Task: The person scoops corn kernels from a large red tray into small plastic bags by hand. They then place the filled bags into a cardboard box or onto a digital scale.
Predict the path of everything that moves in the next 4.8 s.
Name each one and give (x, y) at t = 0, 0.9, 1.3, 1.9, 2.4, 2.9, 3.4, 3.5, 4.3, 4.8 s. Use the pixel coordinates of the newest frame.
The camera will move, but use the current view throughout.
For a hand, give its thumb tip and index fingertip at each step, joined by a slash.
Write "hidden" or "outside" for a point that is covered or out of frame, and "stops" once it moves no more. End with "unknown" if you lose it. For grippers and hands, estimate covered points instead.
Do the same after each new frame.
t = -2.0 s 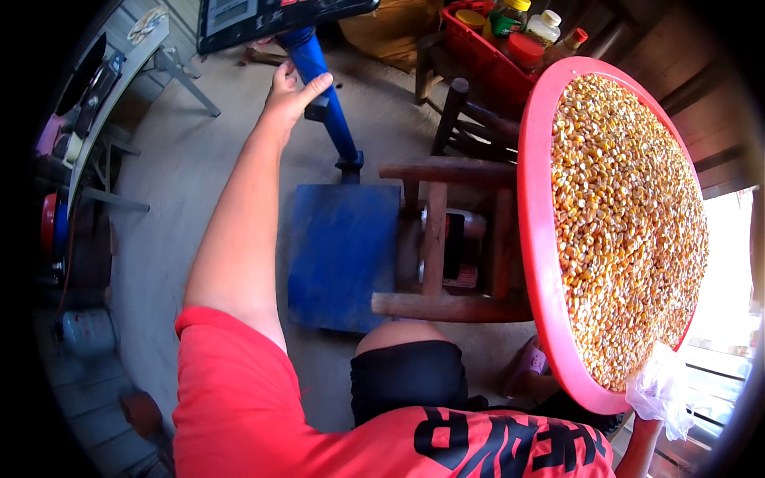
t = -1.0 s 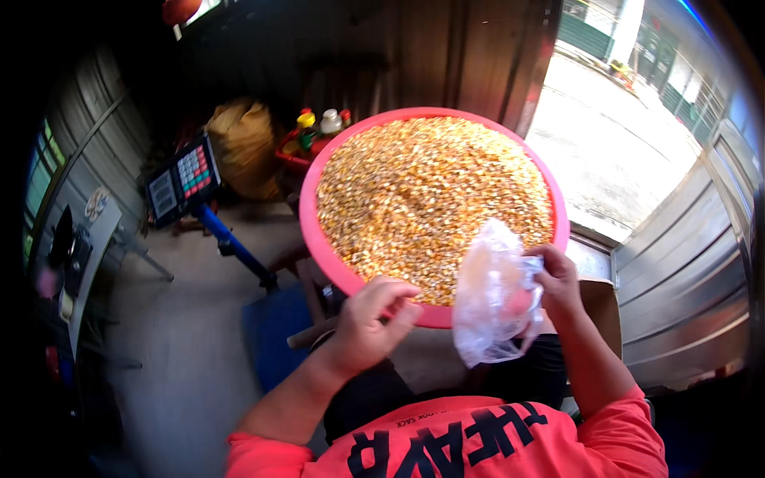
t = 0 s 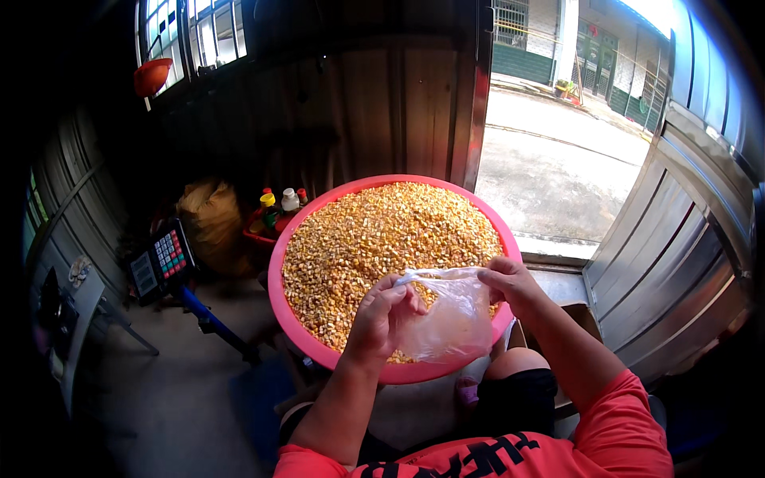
clear plastic bag: (446, 314) (419, 295) (417, 302) (420, 301) (406, 305) (383, 323) (409, 327) (408, 322) (411, 327) (415, 320)
left hand: (402, 288)/(410, 289) (346, 264)/(352, 242) (376, 286)/(363, 258) (381, 298)/(381, 296) (355, 290)/(364, 286) (329, 293)/(352, 292) (363, 308)/(384, 305) (365, 301)/(383, 299) (372, 312)/(387, 308) (376, 298)/(380, 302)
right hand: (482, 274)/(483, 278) (487, 289)/(480, 293) (505, 311)/(498, 313) (506, 297)/(490, 292) (452, 348)/(427, 340) (431, 319)/(423, 302) (453, 313)/(446, 302) stops

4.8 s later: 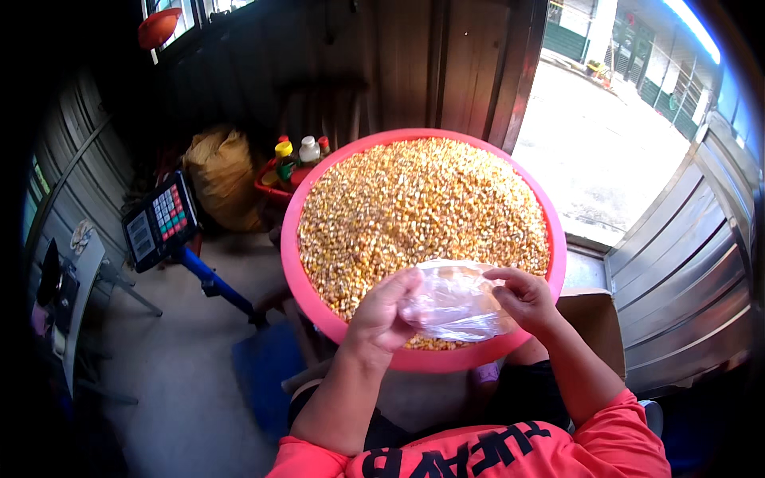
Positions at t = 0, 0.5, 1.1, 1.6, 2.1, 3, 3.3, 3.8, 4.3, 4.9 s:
clear plastic bag: (457, 301) (445, 274) (456, 272) (437, 287) (426, 292) (437, 300) (437, 309) (440, 296) (440, 294) (431, 310)
left hand: (416, 273)/(421, 279) (387, 250)/(394, 252) (404, 249)/(414, 247) (383, 247)/(395, 246) (368, 244)/(378, 243) (389, 245)/(401, 246) (391, 247)/(397, 248) stops
right hand: (498, 291)/(489, 277) (486, 243)/(484, 226) (473, 196)/(482, 201) (429, 332)/(427, 330) (508, 247)/(519, 245) (425, 193)/(434, 215) (413, 269)/(421, 284) (446, 252)/(441, 246) (462, 270)/(467, 267) (410, 279)/(425, 277)

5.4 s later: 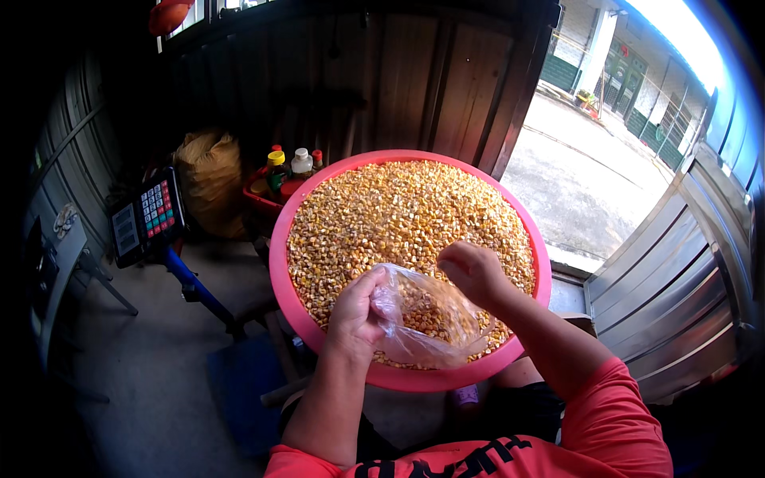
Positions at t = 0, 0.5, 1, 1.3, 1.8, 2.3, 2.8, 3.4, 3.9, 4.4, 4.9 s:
clear plastic bag: (428, 317) (428, 317) (422, 331) (413, 330) (428, 317) (427, 318) (415, 330) (425, 318) stops
right hand: (442, 268)/(442, 264) (445, 300)/(452, 292) (403, 302)/(416, 295) (402, 321)/(403, 315) (463, 308)/(470, 297) (452, 256)/(467, 261) (406, 313)/(404, 307) (455, 318)/(463, 300) (430, 265)/(445, 266) (446, 273)/(450, 268) (463, 315)/(469, 304)

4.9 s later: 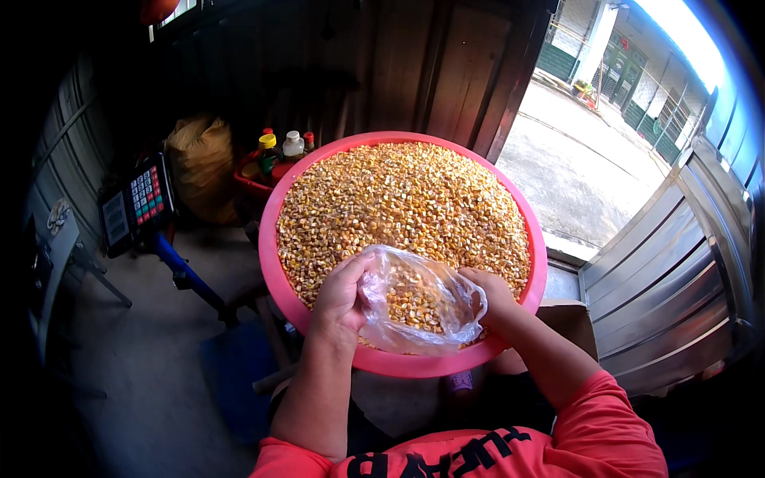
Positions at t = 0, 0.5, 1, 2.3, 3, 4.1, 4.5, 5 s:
clear plastic bag: (420, 301) (412, 310) (419, 302) (410, 304) (411, 302) (411, 301) (413, 302) (397, 313)
right hand: (458, 300)/(464, 289) (399, 274)/(415, 274) (474, 250)/(476, 248) (427, 267)/(423, 260) (452, 262)/(464, 265) (460, 290)/(469, 289) (458, 277)/(470, 281) (380, 276)/(386, 279)

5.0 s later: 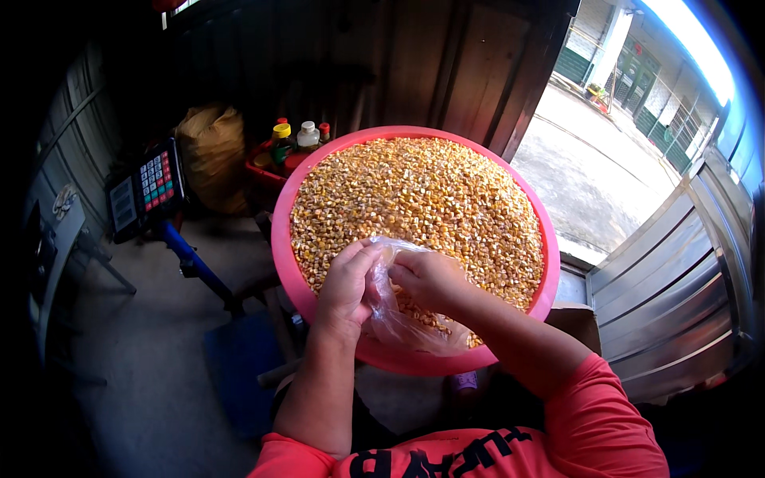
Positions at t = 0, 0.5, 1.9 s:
right hand: (396, 271)/(401, 274) (461, 253)/(455, 251) (417, 282)/(411, 272)

